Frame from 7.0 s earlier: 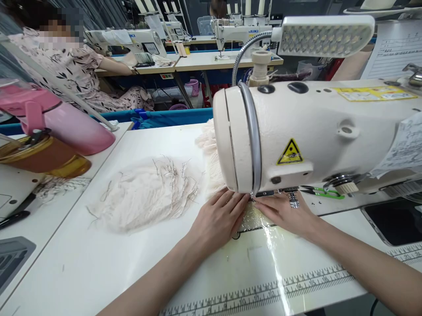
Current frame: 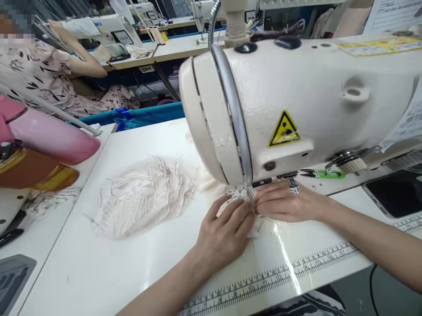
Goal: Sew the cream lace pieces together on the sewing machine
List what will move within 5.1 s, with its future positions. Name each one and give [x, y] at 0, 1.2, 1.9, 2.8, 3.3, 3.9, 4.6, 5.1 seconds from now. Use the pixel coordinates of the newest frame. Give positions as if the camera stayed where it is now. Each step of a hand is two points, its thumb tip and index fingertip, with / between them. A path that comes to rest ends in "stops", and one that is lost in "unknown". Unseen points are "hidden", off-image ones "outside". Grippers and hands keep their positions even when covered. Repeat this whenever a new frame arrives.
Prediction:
cream lace piece: [245, 204] [247, 202] [240, 201] [242, 198] [242, 196] [244, 195] [239, 197] [241, 194]
left hand: [248, 222]/[254, 217] [248, 219]/[259, 204] [232, 215]/[245, 205] [244, 209]/[250, 192] [244, 207]/[252, 191] [242, 207]/[248, 200] [237, 210]/[249, 194] [240, 208]/[249, 190]
right hand: [265, 212]/[257, 213] [266, 201]/[257, 200] [258, 204]/[248, 208] [265, 190]/[260, 198] unknown

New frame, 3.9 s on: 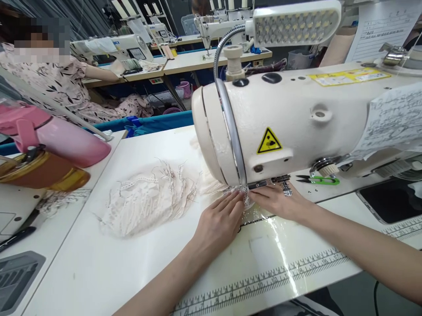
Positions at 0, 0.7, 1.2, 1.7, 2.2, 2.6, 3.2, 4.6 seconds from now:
left hand: [241, 210]/[247, 203] [236, 212]/[248, 197] [239, 210]/[247, 194] [245, 209]/[251, 194] [245, 212]/[254, 199] [238, 212]/[246, 199] [238, 209]/[247, 196] [245, 207]/[249, 192]
right hand: [264, 194]/[252, 195] [254, 203]/[249, 207] [256, 198]/[255, 204] [261, 193]/[254, 197] [261, 190]/[254, 194] [259, 198]/[248, 197] [256, 202]/[247, 204] [260, 189]/[250, 193]

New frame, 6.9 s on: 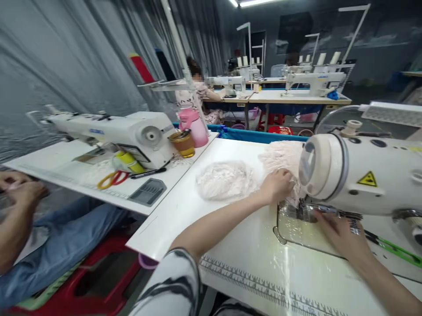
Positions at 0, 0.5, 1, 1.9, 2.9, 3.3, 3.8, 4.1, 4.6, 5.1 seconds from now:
cream lace piece: [292, 189] [286, 178] [286, 178] hidden hidden hidden hidden hidden hidden hidden
cream lace piece: hidden [229, 181] [261, 195] [298, 250] [290, 233] [292, 232] [290, 232] [288, 231] [291, 220] [296, 219]
left hand: [294, 185]/[292, 179] [232, 180]/[229, 170] [259, 196]/[262, 200] [293, 233]/[304, 220] [292, 222]/[304, 214] [292, 222]/[304, 213] [293, 222]/[304, 212] [291, 220]/[302, 213] [292, 266]/[294, 237] [291, 220]/[297, 220]
right hand: [327, 222]/[315, 214] [329, 221]/[311, 215] [320, 214]/[314, 214] [320, 226]/[306, 222] [321, 224]/[309, 221] [322, 223]/[308, 220] [322, 223]/[309, 220] [326, 223]/[311, 220] [320, 228]/[307, 226] [318, 224]/[308, 224]

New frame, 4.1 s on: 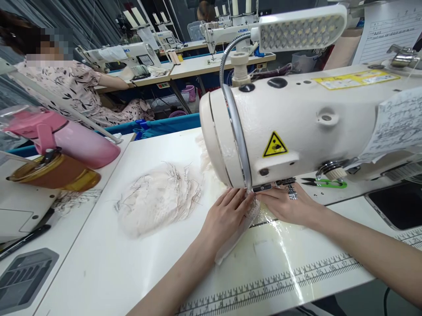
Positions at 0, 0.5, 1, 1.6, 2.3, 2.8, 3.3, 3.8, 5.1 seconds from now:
cream lace piece: [244, 224] [241, 212] [246, 208] [250, 211] [250, 209] [249, 208] [245, 209] [246, 207] [240, 195]
left hand: [245, 208]/[254, 193] [251, 268]/[248, 231] [241, 213]/[248, 208] [246, 217]/[256, 198] [247, 216]/[255, 196] [246, 217]/[256, 200] [239, 213]/[250, 197] [245, 213]/[250, 196] [243, 216]/[256, 199]
right hand: [274, 196]/[263, 199] [271, 204]/[259, 209] [267, 203]/[259, 207] [268, 199]/[260, 202] unknown

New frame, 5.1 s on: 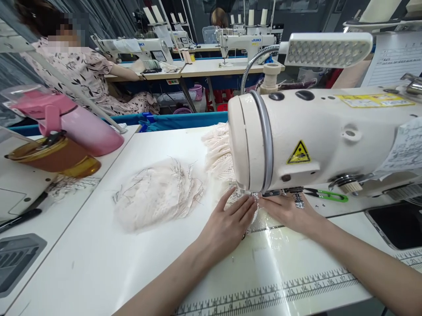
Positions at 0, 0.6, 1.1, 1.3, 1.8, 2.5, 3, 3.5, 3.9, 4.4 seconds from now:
cream lace piece: [243, 198] [247, 202] [240, 202] [240, 202] [245, 200] [247, 212] [249, 211] [251, 213] [252, 214] [242, 199]
left hand: [245, 220]/[259, 204] [236, 218]/[255, 203] [247, 224]/[246, 227] [248, 226]/[244, 231] [248, 227]/[252, 220] [239, 228]/[255, 204] [243, 226]/[254, 203] [247, 225]/[256, 201] [249, 227]/[258, 201] [251, 224]/[260, 216]
right hand: [271, 202]/[261, 199] [265, 209]/[253, 206] [258, 223]/[254, 220] [255, 229]/[254, 230] [259, 229]/[255, 233] [255, 228]/[254, 232] [259, 224]/[256, 229] [268, 214]/[262, 222] [268, 210]/[268, 215] [269, 209]/[265, 208]

